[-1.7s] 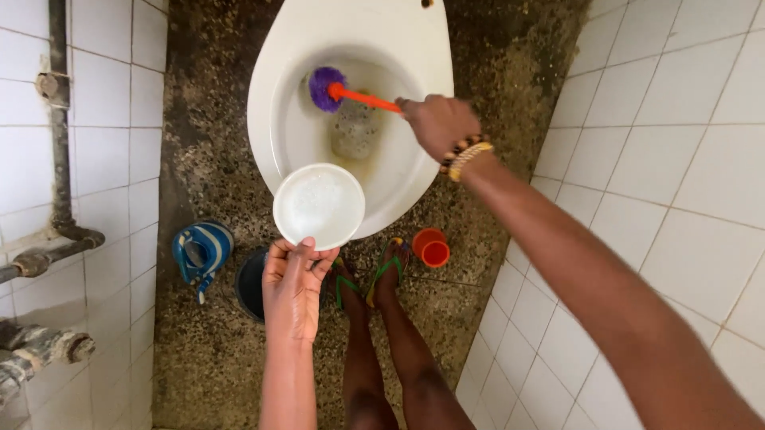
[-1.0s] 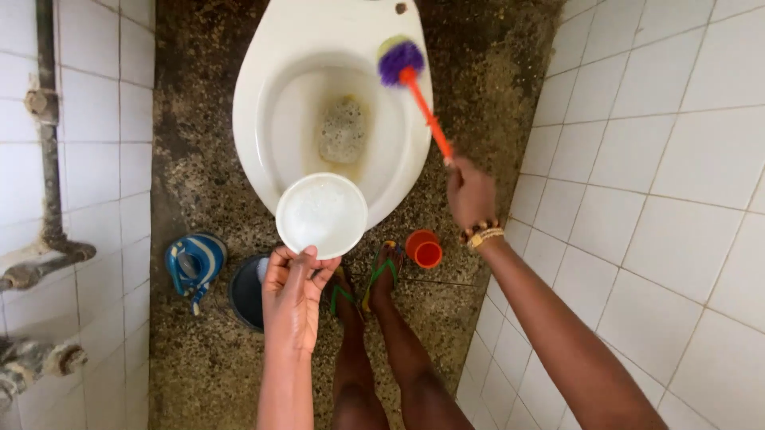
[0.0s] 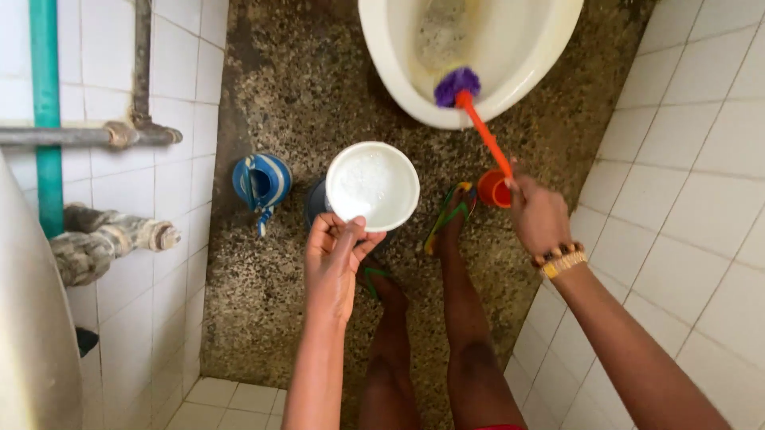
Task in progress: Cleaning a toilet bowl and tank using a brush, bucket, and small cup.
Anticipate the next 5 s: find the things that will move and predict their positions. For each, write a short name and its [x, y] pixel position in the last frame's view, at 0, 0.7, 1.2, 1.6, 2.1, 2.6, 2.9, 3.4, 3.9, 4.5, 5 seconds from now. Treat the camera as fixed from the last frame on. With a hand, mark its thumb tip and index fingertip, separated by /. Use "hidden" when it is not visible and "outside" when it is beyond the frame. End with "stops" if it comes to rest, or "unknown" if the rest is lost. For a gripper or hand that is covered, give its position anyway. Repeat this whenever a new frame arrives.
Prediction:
toilet brush with orange handle and purple bristles: [482, 128] [454, 144] [485, 194] [490, 199] [493, 179] [435, 160] [430, 171] [424, 177] [433, 212] [453, 218] [427, 188]
small white plastic cup: [372, 186] [364, 200] [401, 210] [395, 219] [375, 205] [359, 194] [381, 210] [301, 217] [305, 224] [308, 253] [365, 162]
left hand: [357, 218]/[351, 224] [353, 230]/[348, 236] [382, 240]/[376, 240] [382, 251]/[371, 226] unknown
right hand: [530, 175]/[524, 172] [492, 214]/[495, 184] [526, 231]/[527, 213] [515, 233]/[516, 223] [478, 199]/[471, 202] [437, 176]/[432, 181] [435, 194]/[430, 201] [437, 209]/[430, 203] [446, 244]/[437, 239] [446, 262]/[444, 247] [434, 229]/[427, 220]

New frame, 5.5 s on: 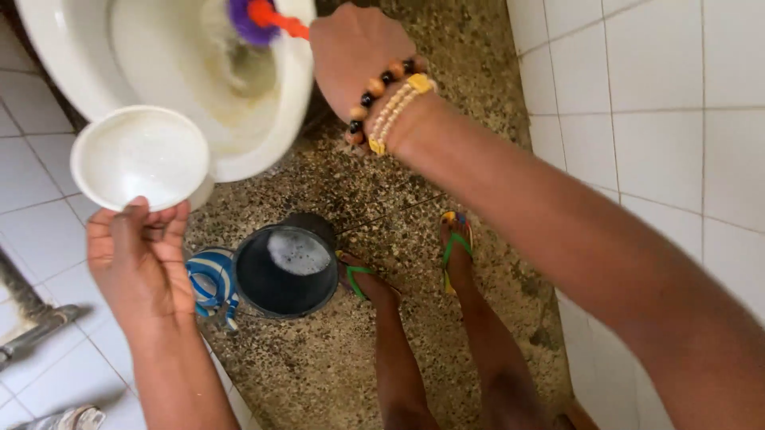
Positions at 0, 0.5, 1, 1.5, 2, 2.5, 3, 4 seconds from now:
toilet brush with orange handle and purple bristles: [294, 26] [261, 64] [255, 60] [222, 25] [228, 120] [188, 108] [165, 81] [159, 67]
small white plastic cup: [141, 160] [96, 153] [68, 141] [63, 123] [84, 139] [81, 139] [94, 145] [83, 134]
left hand: [146, 204]/[134, 201] [99, 205]/[93, 209] [71, 182]/[68, 188] [71, 164]/[68, 169] [108, 171]/[88, 178] [106, 173]/[83, 177] [102, 176]/[87, 182] [90, 173]/[81, 181]
right hand: [330, 94]/[346, 93] [314, 114]/[303, 66] [314, 68]/[313, 52] [279, 64]/[287, 53] [249, 113]/[261, 116] [210, 113]/[216, 103] [208, 109]/[223, 94] [213, 109]/[213, 82]

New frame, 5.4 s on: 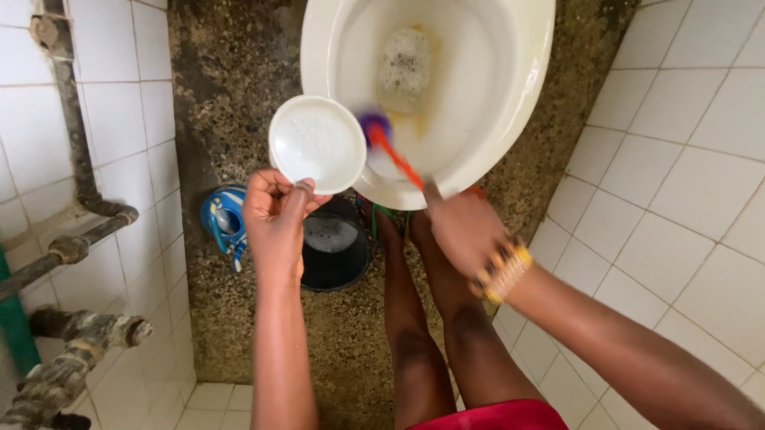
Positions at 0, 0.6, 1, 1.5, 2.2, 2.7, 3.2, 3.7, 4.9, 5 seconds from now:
toilet brush with orange handle and purple bristles: [402, 164] [464, 163] [462, 146] [464, 73] [467, 55] [479, 157] [460, 125] [456, 118] [361, 84] [363, 141]
small white plastic cup: [317, 145] [325, 151] [333, 153] [325, 158] [336, 152] [410, 138] [353, 133] [306, 142] [285, 143] [282, 143]
left hand: [303, 184]/[290, 184] [322, 185]/[310, 183] [333, 186]/[318, 187] [327, 191]/[313, 193] [342, 188]/[327, 188] [403, 193]/[407, 178] [373, 179]/[361, 181] [335, 183]/[319, 190] [303, 183]/[288, 191] [297, 183]/[284, 189]
right hand: [450, 214]/[444, 185] [518, 166]/[516, 143] [510, 146]/[514, 121] [502, 176]/[496, 140] [463, 188]/[460, 167] [517, 168]/[512, 159] [503, 188]/[513, 170] [439, 223]/[446, 214] [395, 149]/[399, 138] [412, 189]/[411, 168]

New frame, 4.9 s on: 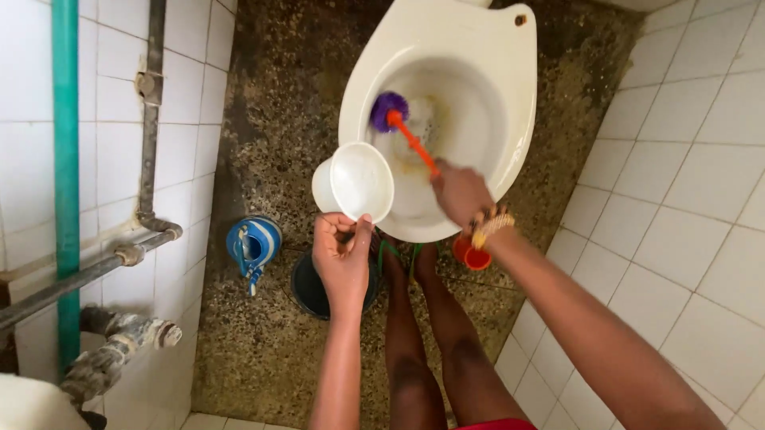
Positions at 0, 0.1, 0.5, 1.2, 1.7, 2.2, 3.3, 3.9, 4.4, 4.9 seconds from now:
toilet brush with orange handle and purple bristles: [415, 143] [410, 189] [421, 143] [438, 225] [420, 201] [467, 222] [363, 299] [414, 277] [402, 201] [405, 187]
small white plastic cup: [355, 184] [352, 183] [348, 183] [350, 182] [325, 283] [334, 272] [343, 270] [326, 302] [350, 214] [352, 193]
left hand: [364, 217]/[350, 223] [358, 217]/[346, 220] [351, 217]/[340, 219] [355, 217]/[345, 219] [337, 291]/[332, 292] [340, 273]/[335, 278] [344, 271]/[344, 273] [322, 328]/[317, 317] [350, 238]/[337, 236] [351, 217]/[339, 217]
right hand: [437, 199]/[439, 190] [448, 234]/[448, 216] [436, 196]/[443, 178] [470, 260]/[469, 242] [453, 221]/[456, 215] [414, 246]/[418, 238] [390, 319]/[385, 305] [437, 324]/[429, 303] [422, 230]/[417, 215] [427, 229]/[428, 223]

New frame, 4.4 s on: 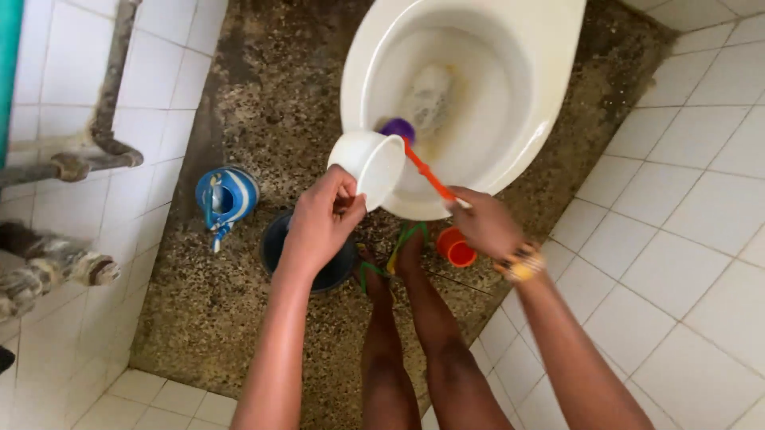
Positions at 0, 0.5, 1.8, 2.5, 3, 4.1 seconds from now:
toilet brush with orange handle and purple bristles: [426, 171] [429, 157] [468, 125] [434, 172] [473, 126] [458, 158]
small white plastic cup: [368, 168] [373, 144] [375, 126] [374, 127] [374, 128] [385, 112]
left hand: [363, 198]/[348, 193] [367, 173]/[354, 170] [369, 160]/[356, 159] [359, 157]/[347, 157] [363, 158]/[352, 156] [380, 149]/[364, 149]
right hand: [443, 207]/[439, 190] [448, 209]/[447, 203] [492, 138]/[505, 145] [454, 193]/[457, 196] [488, 155]/[495, 156] [487, 193]/[493, 176]

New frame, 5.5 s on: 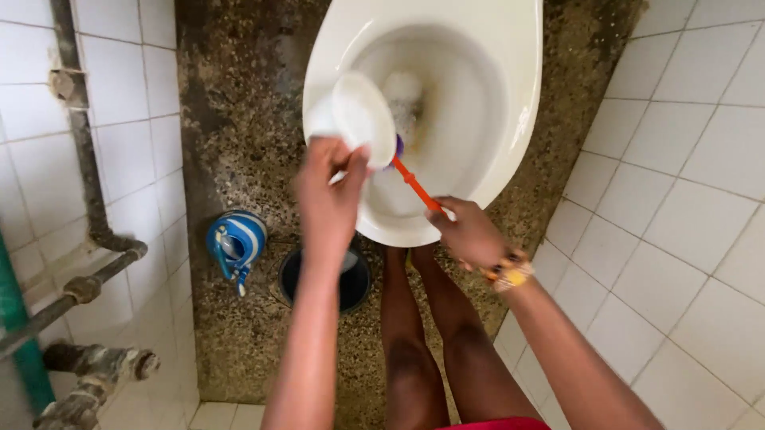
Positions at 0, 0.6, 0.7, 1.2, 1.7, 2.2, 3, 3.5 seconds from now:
toilet brush with orange handle and purple bristles: [410, 179] [438, 96] [453, 93] [454, 84] [441, 90] [409, 168] [478, 104] [445, 92]
small white plastic cup: [353, 121] [382, 47] [363, 82] [371, 109] [362, 123] [343, 117] [352, 124] [353, 134]
left hand: [375, 139]/[361, 146] [385, 101]/[370, 108] [372, 125]/[358, 135] [352, 152]/[349, 157] [340, 165]/[335, 170] [323, 157]/[319, 163] [325, 171]/[322, 177] [327, 171]/[326, 177]
right hand: [428, 210]/[426, 201] [469, 124]/[461, 133] [486, 131]/[471, 139] [465, 120]/[449, 122] [431, 152]/[430, 153] [426, 180]/[430, 180] [483, 118]/[468, 117] [463, 110]/[450, 109]

